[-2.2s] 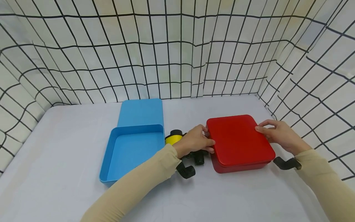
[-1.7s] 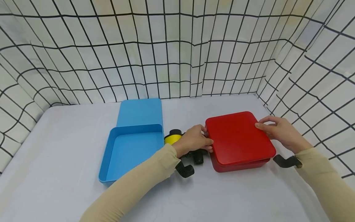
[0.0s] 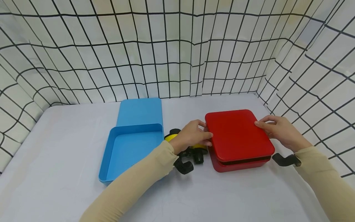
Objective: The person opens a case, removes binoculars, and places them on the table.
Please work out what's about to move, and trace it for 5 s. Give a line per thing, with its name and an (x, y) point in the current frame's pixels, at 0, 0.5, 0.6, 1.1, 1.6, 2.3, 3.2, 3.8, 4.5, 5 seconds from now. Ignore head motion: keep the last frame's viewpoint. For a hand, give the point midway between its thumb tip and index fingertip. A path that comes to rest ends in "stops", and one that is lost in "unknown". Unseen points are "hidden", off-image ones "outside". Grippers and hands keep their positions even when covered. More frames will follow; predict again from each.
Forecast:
red square lid: (238, 135) (237, 129) (237, 128) (235, 119) (230, 110) (226, 102) (220, 99) (217, 98) (216, 103) (215, 107)
left hand: (203, 131) (202, 124) (202, 123) (200, 115) (197, 106) (195, 99) (191, 96) (189, 96) (188, 94) (190, 96)
right hand: (248, 124) (247, 121) (247, 119) (246, 112) (240, 105) (236, 96) (230, 92) (227, 92) (224, 95) (222, 99)

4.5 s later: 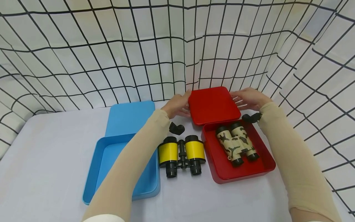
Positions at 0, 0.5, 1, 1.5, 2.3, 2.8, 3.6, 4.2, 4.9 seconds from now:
red square lid: (213, 105) (212, 110) (211, 112) (209, 113) stops
left hand: (183, 96) (185, 98) (185, 98) (183, 97) (192, 107) (198, 124) (200, 143) (202, 147) (201, 148)
right hand: (222, 95) (220, 100) (218, 101) (221, 97) (226, 98) (227, 102) (226, 125) (229, 134) (226, 147)

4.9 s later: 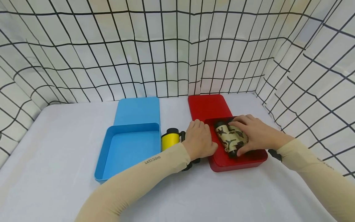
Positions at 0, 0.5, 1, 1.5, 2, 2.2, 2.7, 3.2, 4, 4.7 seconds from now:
camouflage binoculars: (234, 137) (234, 137) (234, 137) (236, 138) (235, 140) (235, 141) (234, 141) (234, 140) (237, 139) (242, 134)

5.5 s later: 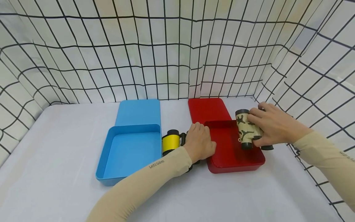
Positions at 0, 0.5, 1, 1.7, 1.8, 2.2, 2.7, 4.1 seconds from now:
camouflage binoculars: (254, 128) (262, 126) (268, 124) (272, 132) (271, 134) (268, 136) (267, 136) (264, 137)
right hand: (243, 131) (251, 128) (258, 127) (261, 134) (260, 136) (258, 138) (256, 139) (254, 141)

